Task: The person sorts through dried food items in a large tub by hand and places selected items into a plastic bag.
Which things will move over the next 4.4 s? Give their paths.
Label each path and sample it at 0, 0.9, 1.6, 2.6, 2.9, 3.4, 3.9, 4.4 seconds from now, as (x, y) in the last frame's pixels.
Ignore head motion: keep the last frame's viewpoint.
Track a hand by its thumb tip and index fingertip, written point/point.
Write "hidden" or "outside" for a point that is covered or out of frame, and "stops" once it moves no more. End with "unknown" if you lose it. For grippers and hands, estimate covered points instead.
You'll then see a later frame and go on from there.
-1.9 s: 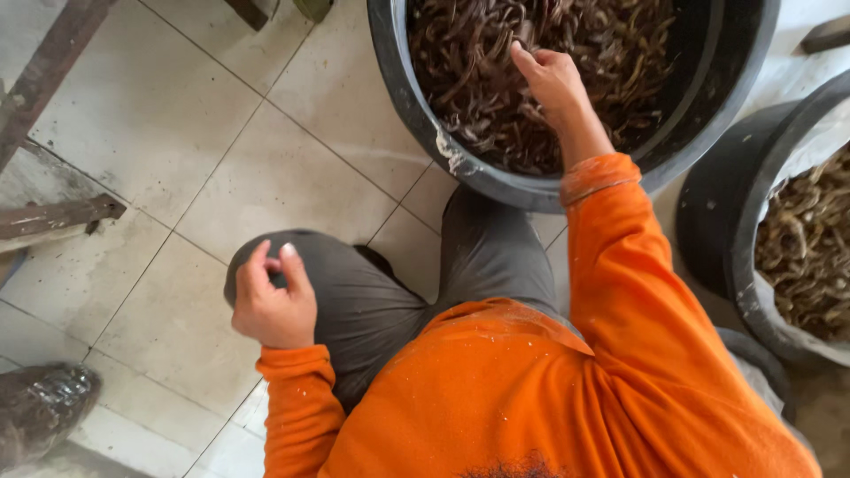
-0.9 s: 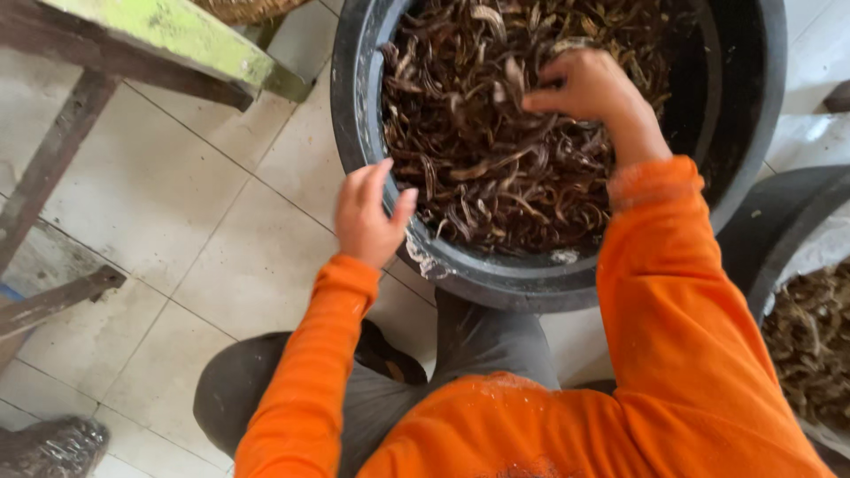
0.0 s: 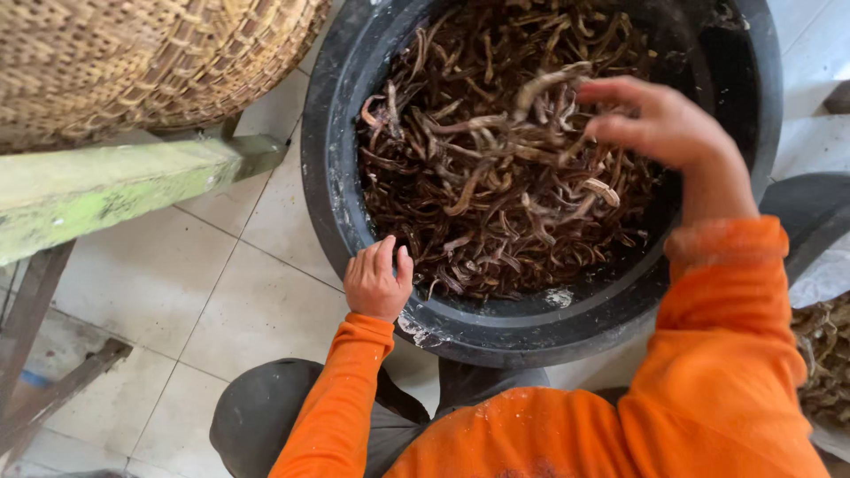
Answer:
handful of dried brown strips: hidden hidden (615, 318) (590, 254) hidden hidden hidden hidden
left hand: (402, 245)/(391, 235) (438, 265)/(399, 231) (539, 313)/(538, 272) (519, 298)/(511, 241) (318, 343)/(288, 307) outside outside outside
right hand: (591, 127)/(608, 85) (503, 220)/(523, 158) (680, 303)/(710, 277) (611, 290)/(640, 247) (519, 279)/(530, 244) (435, 332)/(459, 296) (431, 309)/(460, 281) (442, 333)/(465, 310)

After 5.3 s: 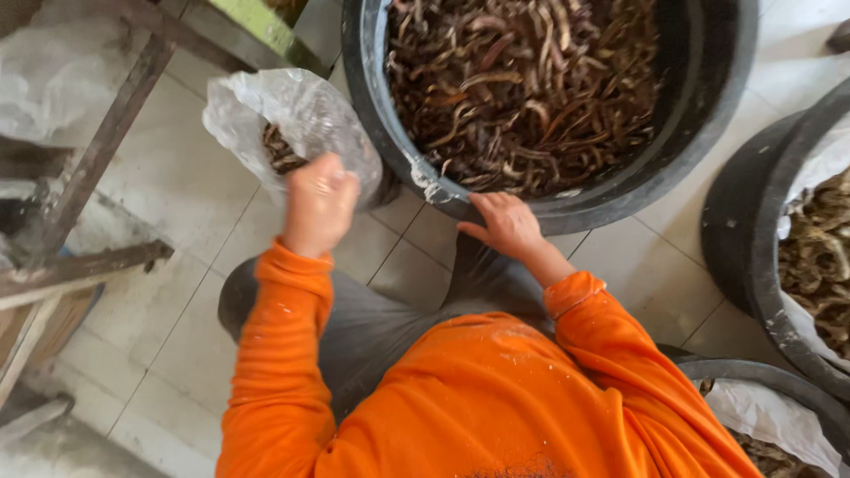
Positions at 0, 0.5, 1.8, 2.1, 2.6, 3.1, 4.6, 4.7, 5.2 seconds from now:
clear plastic bag of dried strips: (297, 133) (269, 171) (303, 169) (301, 167) (311, 162) (312, 167) (300, 150) stops
bunch of dried brown strips: hidden hidden (311, 192) (304, 168) (310, 171) (327, 187) (515, 45) (513, 39) (482, 40)
left hand: (352, 173)/(334, 188) (330, 226)/(322, 221) (312, 253)/(300, 254) (318, 257)/(305, 248) (315, 252)/(302, 246) (305, 261)/(294, 238) (496, 25)/(521, 19) (492, 29)/(516, 25) (467, 55)/(490, 51)
right hand: (460, 227)/(472, 193) (328, 191)/(323, 170) (336, 234)/(306, 187) (341, 228)/(299, 184) (343, 216)/(302, 173) (346, 215)/(332, 186) outside outside (528, 41)/(536, 19)

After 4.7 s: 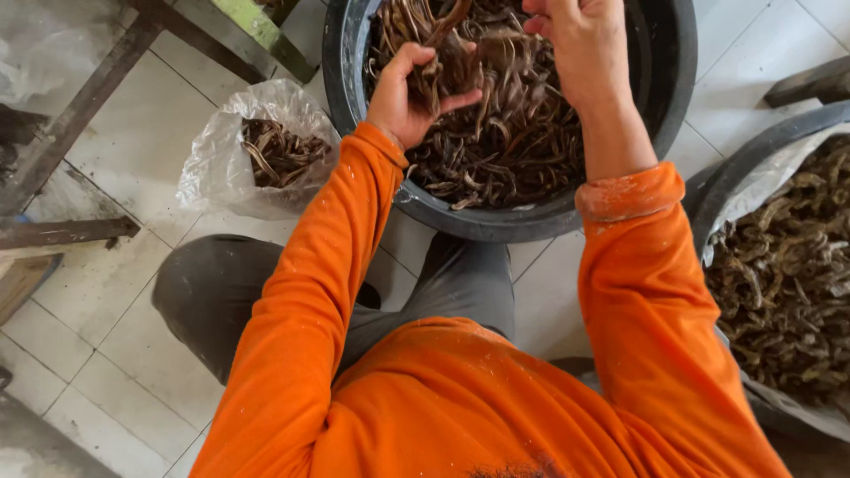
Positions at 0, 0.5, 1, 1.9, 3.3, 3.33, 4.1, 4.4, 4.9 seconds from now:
bunch of dried brown strips: (441, 60) (414, 58) (390, 46) (396, 54) (387, 51) (383, 47) (387, 41) (388, 41) (395, 43)
left hand: (422, 49)/(444, 48) (398, 70)/(421, 68) (405, 72)/(418, 64) (412, 70)/(422, 66) (417, 73)/(416, 58) (413, 71)/(413, 56) (416, 70)/(412, 49) (421, 73)/(416, 50) (425, 85)/(426, 64)
right hand: (535, 2)/outside (456, 62)/(464, 44) (448, 75)/(455, 36) (456, 62)/(458, 52) (488, 46)/(485, 19) (490, 51)/(489, 16) (444, 71)/(446, 63) (441, 78)/(439, 54) (483, 70)/(484, 53)

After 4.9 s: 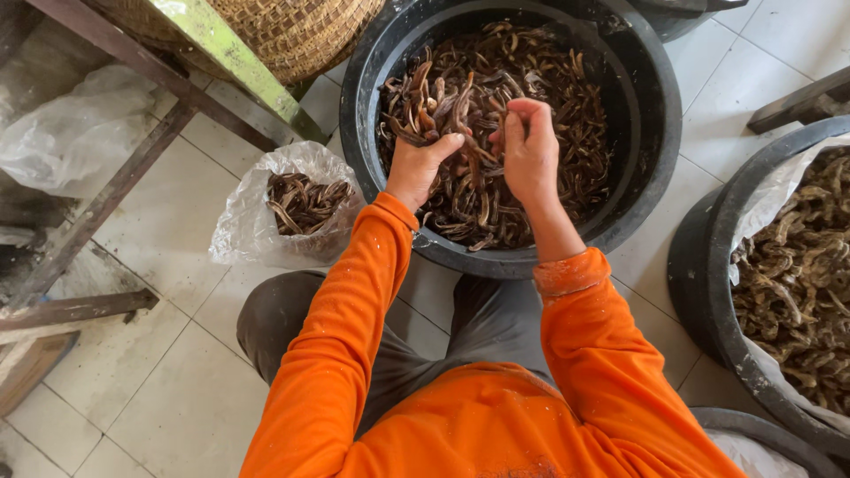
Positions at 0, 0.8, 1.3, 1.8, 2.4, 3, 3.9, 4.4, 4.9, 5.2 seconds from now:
clear plastic bag of dried strips: (290, 207) (290, 207) (290, 207) (290, 207) (290, 207) (290, 207) (290, 207) (297, 215) (306, 214) (306, 216)
bunch of dried brown strips: (432, 106) (443, 125) (461, 135) (437, 126) hidden hidden hidden hidden hidden hidden
left hand: (460, 138)/(458, 121) (460, 124)/(460, 128) (487, 159)/(475, 144) (451, 125)/(453, 113) (452, 203)/(422, 146) (321, 272)/(303, 247) (222, 278)/(215, 272) (245, 256)/(282, 242) (235, 255)/(280, 244) (232, 257)/(267, 256)
right hand: (506, 122)/(505, 109) (533, 100)/(536, 87) (474, 141)/(482, 132) (537, 90)/(543, 86) (487, 132)/(527, 90) (463, 51)/(486, 41) (285, 195)/(290, 167) (287, 209)/(298, 180) (293, 215)/(316, 188) (297, 217)/(322, 193)

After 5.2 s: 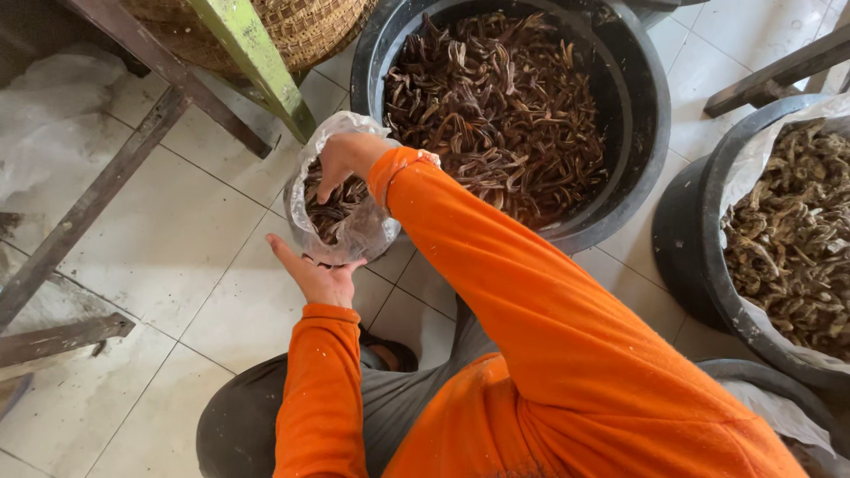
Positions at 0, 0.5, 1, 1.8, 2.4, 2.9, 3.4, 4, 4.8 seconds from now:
bunch of dried brown strips: hidden (327, 200) (319, 201) (337, 130) (539, 69) (565, 77) (570, 83) (568, 90) (539, 112)
left hand: (266, 243)/(287, 248) (266, 243)/(285, 230) (259, 243)/(281, 234) (237, 234)/(225, 219) (505, 71)/(505, 67) (510, 66)/(506, 82) (537, 85)/(530, 76) (539, 65)/(533, 75) (539, 107)/(500, 104)
right hand: (324, 202)/(341, 179) (332, 216)/(345, 188) (341, 212)/(344, 199) (365, 166)/(354, 144) (561, 87)/(546, 76) (585, 91)/(568, 85) (575, 95)/(561, 93) (575, 100)/(565, 98) (575, 85)/(549, 110)

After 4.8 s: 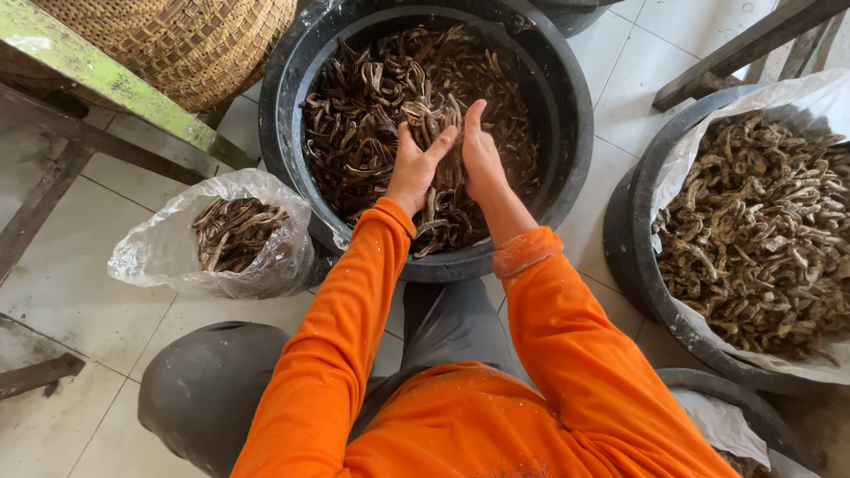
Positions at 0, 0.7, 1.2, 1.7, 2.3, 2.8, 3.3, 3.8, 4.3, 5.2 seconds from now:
clear plastic bag of dried strips: (226, 238) (226, 238) (226, 238) (226, 238) (226, 238) (226, 238) (226, 238) (226, 238) (235, 232) (243, 230)
bunch of dried brown strips: (441, 133) (414, 149) (411, 149) (406, 150) (401, 136) (409, 131) hidden hidden hidden hidden
left hand: (440, 128)/(409, 123) (398, 142)/(401, 134) (388, 141)/(400, 120) (395, 142)/(409, 129) (401, 132)/(405, 126) (413, 138)/(386, 99) (425, 174)/(404, 168) (436, 169)/(417, 139) (251, 289)/(252, 287) (235, 314)/(242, 312)
right hand: (467, 107)/(451, 131) (420, 155)/(423, 128) (447, 114)/(439, 112) (405, 154)/(416, 136) (421, 135)/(428, 118) (426, 130)/(429, 118) (415, 175)/(442, 160) (487, 38)/(482, 27) (278, 199)/(265, 193) (234, 277)/(217, 259)

